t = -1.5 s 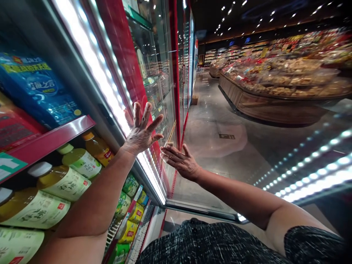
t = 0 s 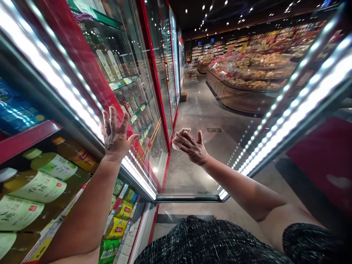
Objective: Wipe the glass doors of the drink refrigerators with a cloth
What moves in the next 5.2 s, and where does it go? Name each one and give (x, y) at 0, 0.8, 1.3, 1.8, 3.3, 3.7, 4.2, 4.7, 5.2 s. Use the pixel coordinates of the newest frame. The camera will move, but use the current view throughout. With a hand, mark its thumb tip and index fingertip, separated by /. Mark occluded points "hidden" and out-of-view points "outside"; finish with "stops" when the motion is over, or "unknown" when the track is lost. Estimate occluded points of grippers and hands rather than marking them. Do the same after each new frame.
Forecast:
small beige cloth: (181, 138) (204, 124) (221, 120) (233, 117) (266, 109) (259, 104) (248, 109) (230, 119) (220, 122)
left hand: (138, 136)/(127, 112) (160, 135)/(141, 108) (160, 134)/(142, 111) (164, 134)/(140, 111) (160, 135)/(142, 111) (160, 135)/(142, 110) (160, 134)/(143, 111) (159, 134)/(147, 116) (162, 142)/(149, 119)
right hand: (184, 145)/(171, 141) (204, 132)/(196, 126) (215, 130)/(210, 123) (226, 128)/(225, 117) (260, 118)/(256, 109) (247, 114)/(254, 101) (240, 115)/(247, 101) (221, 124)/(227, 112) (213, 127)/(216, 115)

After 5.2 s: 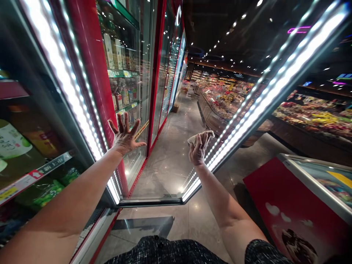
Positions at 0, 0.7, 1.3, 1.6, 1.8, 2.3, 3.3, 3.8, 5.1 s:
small beige cloth: (200, 138) (191, 128) (179, 134) (170, 131) (166, 137) (158, 136) (145, 129) (144, 131) (107, 127)
left hand: (145, 143)/(138, 117) (141, 144)/(139, 122) (141, 144)/(139, 129) (141, 145)/(139, 131) (141, 145)/(139, 132) (139, 145)/(140, 132) (121, 148)/(121, 133) (105, 120)/(100, 89) (85, 100)/(103, 92)
right hand: (194, 141)/(199, 131) (182, 136)/(186, 125) (171, 142)/(171, 132) (164, 141)/(163, 132) (160, 143)/(158, 134) (153, 143)/(150, 134) (140, 139)/(136, 129) (138, 141)/(134, 130) (106, 139)/(94, 130)

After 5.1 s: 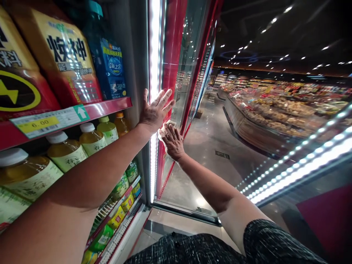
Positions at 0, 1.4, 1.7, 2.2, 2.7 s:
small beige cloth: (167, 131) (182, 128) (190, 131) (203, 132) (220, 131)
left hand: (165, 109)/(176, 102) (169, 122)/(174, 101) (175, 122)/(173, 100) (180, 122)/(174, 99) (183, 121)/(171, 99)
right hand: (166, 141)/(158, 133) (181, 137)/(175, 128) (189, 140)/(183, 129) (203, 141)/(196, 130) (216, 142)/(211, 130)

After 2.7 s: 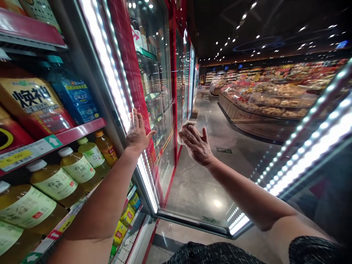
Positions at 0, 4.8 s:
small beige cloth: (186, 132) (269, 117)
right hand: (186, 142)/(177, 133) (249, 133)/(251, 116)

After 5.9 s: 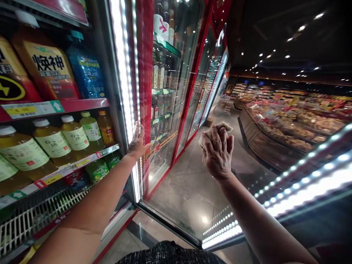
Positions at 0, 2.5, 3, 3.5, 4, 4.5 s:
small beige cloth: (216, 135) (135, 129) (134, 113) (137, 114) (154, 114) (173, 119)
right hand: (202, 146)/(200, 132) (131, 133)/(131, 134) (132, 119)/(128, 120) (141, 121)/(131, 119) (154, 128)/(145, 125) (172, 135)/(163, 130)

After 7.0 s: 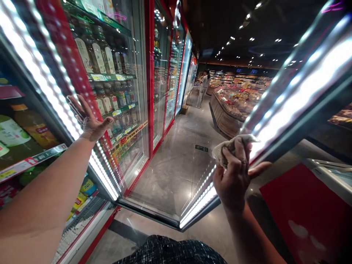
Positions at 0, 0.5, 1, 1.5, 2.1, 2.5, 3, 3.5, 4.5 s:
small beige cloth: (234, 149) (185, 141) (258, 119) (241, 102) (220, 79) (208, 67) (170, 73) (142, 78) (90, 92)
left hand: (115, 120)/(80, 92) (116, 117)/(93, 98) (117, 116)/(93, 97) (118, 116)/(82, 95) (118, 118)/(90, 97) (118, 121)/(92, 100) (116, 125)/(97, 105) (115, 126)/(95, 105) (113, 132)/(91, 109)
right hand: (224, 159)/(223, 146) (181, 151)/(175, 139) (231, 127)/(243, 111) (212, 117)/(221, 98) (196, 102)/(201, 82) (185, 93)/(189, 68) (158, 98)/(156, 79) (137, 103)/(127, 86) (97, 100)/(73, 88)

